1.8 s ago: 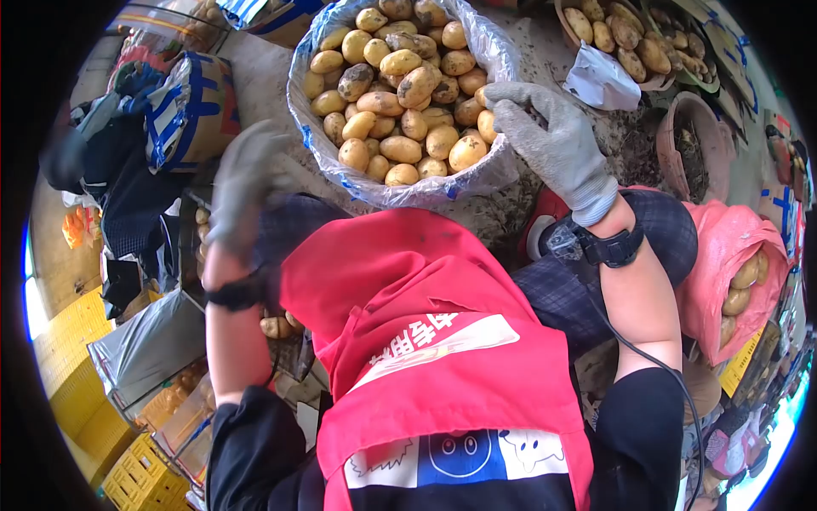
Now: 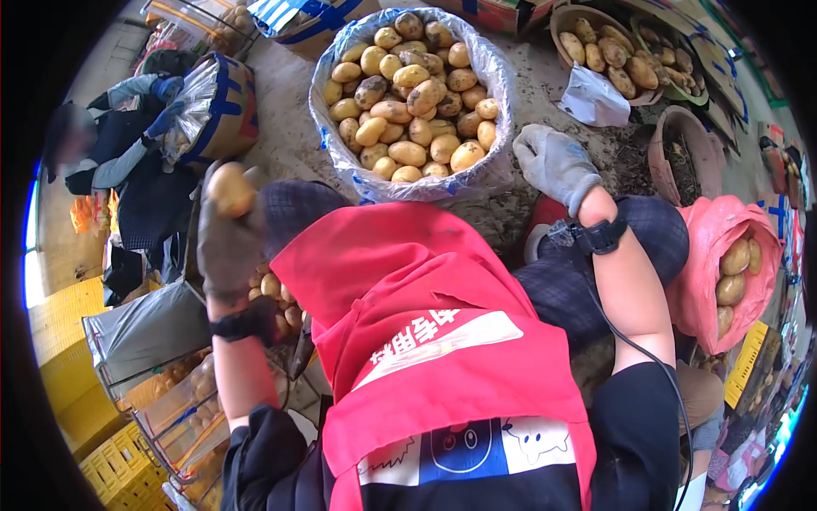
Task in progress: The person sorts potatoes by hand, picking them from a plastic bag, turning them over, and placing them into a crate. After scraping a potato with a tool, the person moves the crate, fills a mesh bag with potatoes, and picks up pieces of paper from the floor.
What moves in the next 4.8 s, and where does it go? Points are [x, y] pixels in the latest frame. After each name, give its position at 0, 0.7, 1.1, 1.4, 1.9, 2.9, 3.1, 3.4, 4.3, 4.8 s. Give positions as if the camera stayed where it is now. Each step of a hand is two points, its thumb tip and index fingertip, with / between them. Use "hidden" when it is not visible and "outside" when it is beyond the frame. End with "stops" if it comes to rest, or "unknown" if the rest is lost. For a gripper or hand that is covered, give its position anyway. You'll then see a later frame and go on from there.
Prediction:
oval yellow potato: [231, 189] [229, 249] hidden hidden hidden hidden hidden hidden hidden hidden
long yellow potato: [370, 132] [370, 132] [370, 132] [380, 121] [431, 112] [495, 115] [492, 110] [429, 136] hidden hidden
long tan potato: [391, 111] [391, 111] [391, 111] [391, 111] [391, 111] [399, 111] [394, 105] [386, 133] [112, 346] hidden
left hand: [261, 198]/[246, 181] [223, 251]/[218, 236] [243, 165]/[239, 153] [386, 133]/[373, 116] [429, 134]/[433, 98] [396, 117]/[398, 98] [389, 92]/[400, 101] [397, 140]/[409, 125] [102, 362]/[107, 345] [95, 400]/[92, 379]
right hand: [521, 146]/[521, 145] [529, 168]/[537, 166] [505, 153]/[511, 150] [514, 144]/[525, 137] [471, 159]/[478, 119] [510, 111]/[496, 110] [507, 101]/[495, 101] [456, 147]/[443, 115] [414, 140]/[410, 137] [398, 145]/[394, 140]

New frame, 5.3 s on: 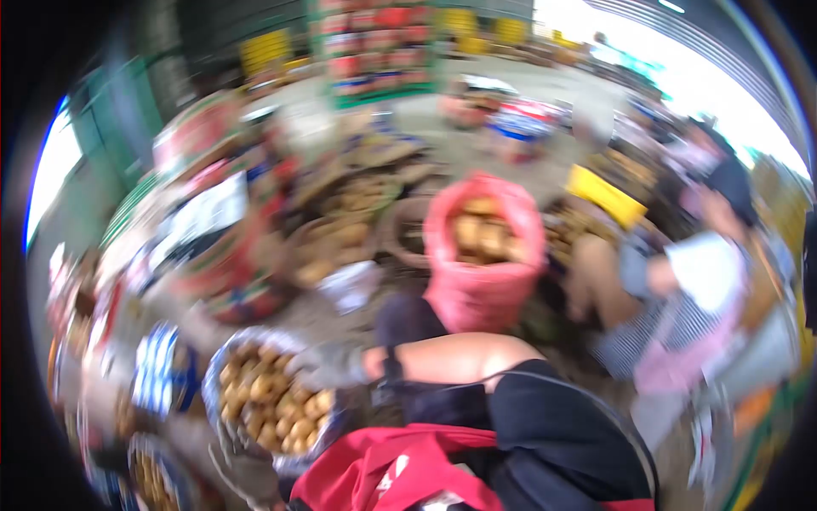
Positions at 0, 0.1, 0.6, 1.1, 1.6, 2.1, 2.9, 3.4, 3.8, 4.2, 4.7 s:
round yellow potato: [248, 386] [248, 386] [248, 386] [248, 386] [248, 386] [248, 386] [235, 384] [256, 382] [285, 377] [293, 338] [293, 340]
spotted oblong potato: [261, 382] [261, 382] [261, 382] [261, 382] [261, 382] [261, 382] [253, 387] [257, 368] [297, 369] [296, 358] [301, 357]
left hand: [237, 445]/[225, 425] [279, 411]/[264, 394] [328, 398]/[325, 378] [327, 415]/[319, 399] [296, 426]/[301, 418] [267, 419]/[275, 412] [260, 386]/[245, 376] [268, 372]/[250, 362] [310, 387]/[294, 365] [282, 384]/[282, 369] [285, 389]/[286, 382]
right hand: [302, 384]/[291, 378] [315, 378]/[306, 373] [330, 390]/[329, 390] [325, 399]/[319, 397] [316, 416]/[310, 411] [300, 355]/[295, 350] [294, 340]/[291, 334] [291, 351]/[288, 341] [283, 368]/[282, 379] [287, 316]/[278, 349] [286, 326]/[280, 343]

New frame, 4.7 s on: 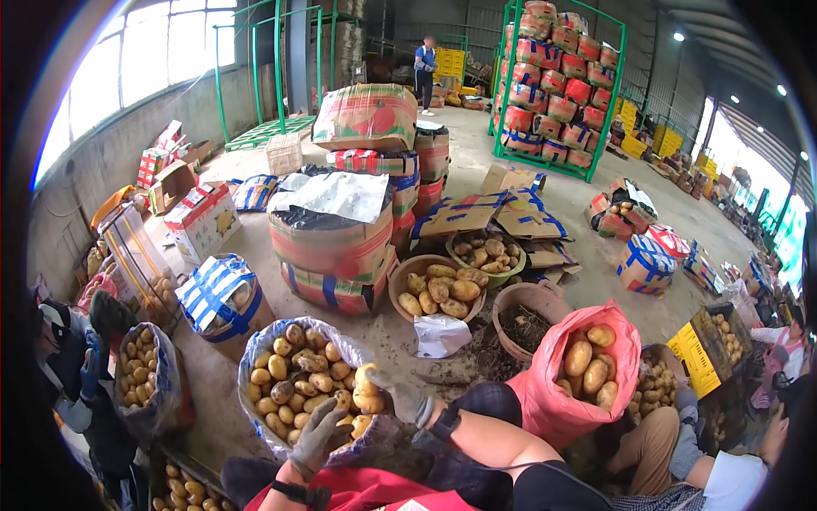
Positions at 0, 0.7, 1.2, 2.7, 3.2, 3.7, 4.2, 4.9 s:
round yellow potato: [368, 378] [311, 451] [201, 475] hidden hidden hidden hidden hidden
spotted oblong potato: [368, 400] [309, 432] [228, 484] hidden hidden hidden hidden hidden
smooth golden potato: [261, 376] [261, 376] [261, 376] [261, 376] [261, 375] [275, 377] [340, 417] [368, 388]
left hand: [334, 416]/[336, 405] [280, 426]/[319, 426] [194, 478]/[208, 454] [157, 464]/[169, 451] [256, 382]/[251, 371] [270, 368]/[282, 371] [346, 428]/[334, 401] [289, 363]/[273, 361]
right hand: [372, 369]/[355, 376] [354, 410]/[352, 392] [364, 408]/[360, 399] [344, 392]/[342, 377] [361, 389]/[358, 375] [364, 392]/[362, 380] [347, 411]/[340, 404] [368, 371]/[356, 361]

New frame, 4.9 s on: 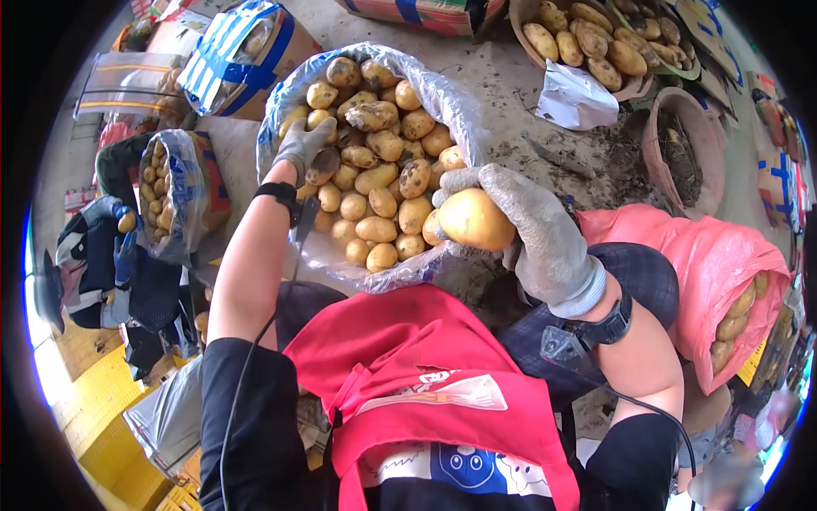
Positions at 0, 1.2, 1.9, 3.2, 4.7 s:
smooth golden potato: [475, 218] [499, 315] [219, 394] hidden hidden
plump yellow potato: [320, 123] [435, 285] [192, 350] hidden hidden
large oblong potato: hidden hidden hidden [295, 160] [436, 246]
left hand: [330, 123]/[308, 120] [406, 303]/[431, 254] [230, 360]/[202, 343] [285, 176]/[301, 151] [351, 191]/[382, 174]
right hand: [495, 217]/[467, 184] [471, 278]/[452, 249] [464, 202]/[455, 172] [440, 208]/[435, 179] [437, 223]/[429, 198]

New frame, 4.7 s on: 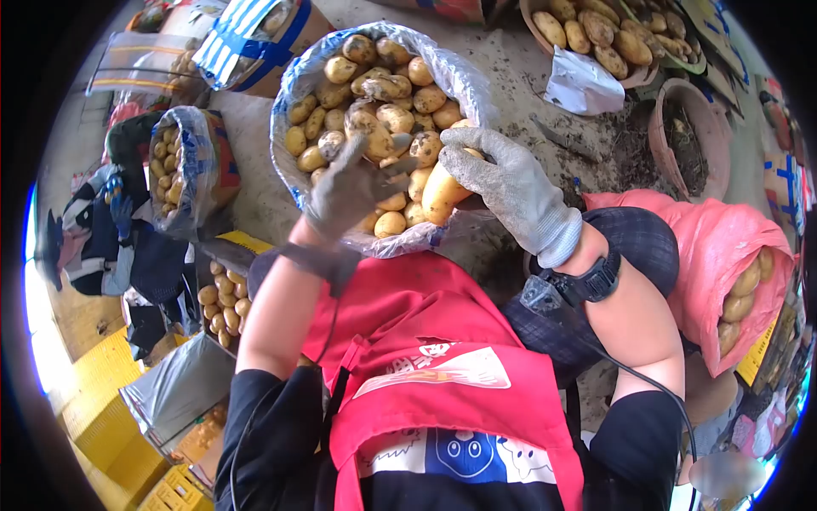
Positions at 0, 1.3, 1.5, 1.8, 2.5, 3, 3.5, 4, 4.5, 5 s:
rough yellow potato: hidden hidden hidden [323, 95] [292, 96] [157, 399] hidden hidden hidden hidden
large muddy potato: [387, 87] [387, 87] [387, 87] [387, 87] [387, 87] [387, 87] [387, 87] [387, 87] [387, 85] [448, 154]
left hand: [364, 146]/[394, 134] [139, 318]/[143, 294] [157, 249]/[166, 220] [296, 112]/[295, 104] [294, 110]/[303, 88] [167, 412]/[156, 402] [142, 392]/[141, 371] [246, 170]/[260, 156] [400, 93]/[380, 78] [400, 173]/[408, 141]
right hand: [448, 164]/[440, 146] [430, 207]/[422, 189] [451, 175]/[442, 151] [462, 154]/[467, 125] [469, 141]/[468, 118] [468, 174]/[473, 162] [464, 162]/[468, 153] [488, 177]/[480, 153] [492, 151]/[508, 144] [464, 149]/[452, 152]

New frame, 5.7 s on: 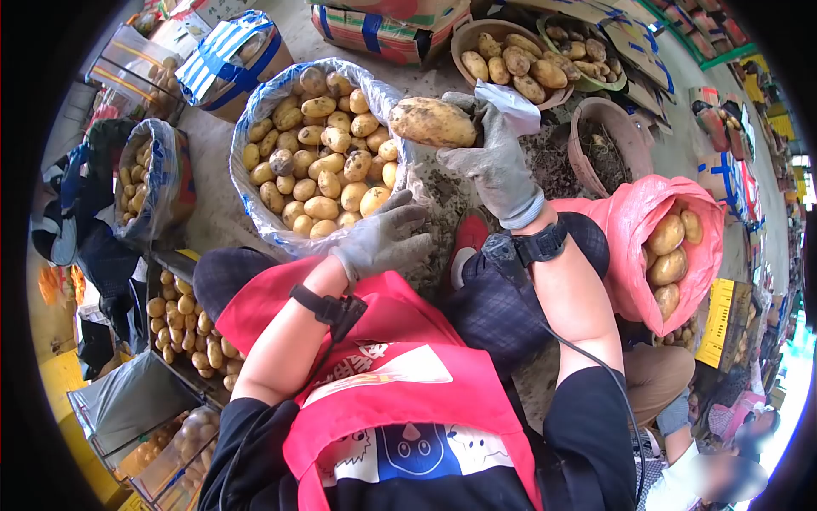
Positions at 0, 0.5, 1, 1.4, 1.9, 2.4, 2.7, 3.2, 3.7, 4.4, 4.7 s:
large muddy potato: [433, 123] [397, 169] [351, 190] [315, 190] [211, 109] [206, 103] [249, 132] [340, 164] [317, 150] [300, 129] [316, 138]
small scraping knife: [488, 165] [488, 165] [488, 165] [488, 165] [488, 165] [480, 130] [442, 72] [389, 122] [352, 182] [353, 159] [354, 150]
left hand: [425, 244]/[419, 213] [380, 190]/[401, 167] [385, 226]/[379, 182] [321, 204]/[332, 170] [202, 129]/[210, 118] [196, 130]/[213, 120] [237, 134]/[274, 113] [325, 143]/[363, 133] [303, 135]/[344, 131] [282, 123]/[330, 107] [300, 129]/[337, 119]
right hand: [444, 154]/[449, 100] [411, 194]/[416, 151] [427, 155]/[416, 136] [449, 113]/[436, 102] [491, 150]/[498, 152] [472, 142]/[479, 136] [442, 93]/[448, 90] [384, 154]/[395, 151] [337, 182]/[357, 177] [341, 152]/[354, 149] [335, 175]/[352, 172]

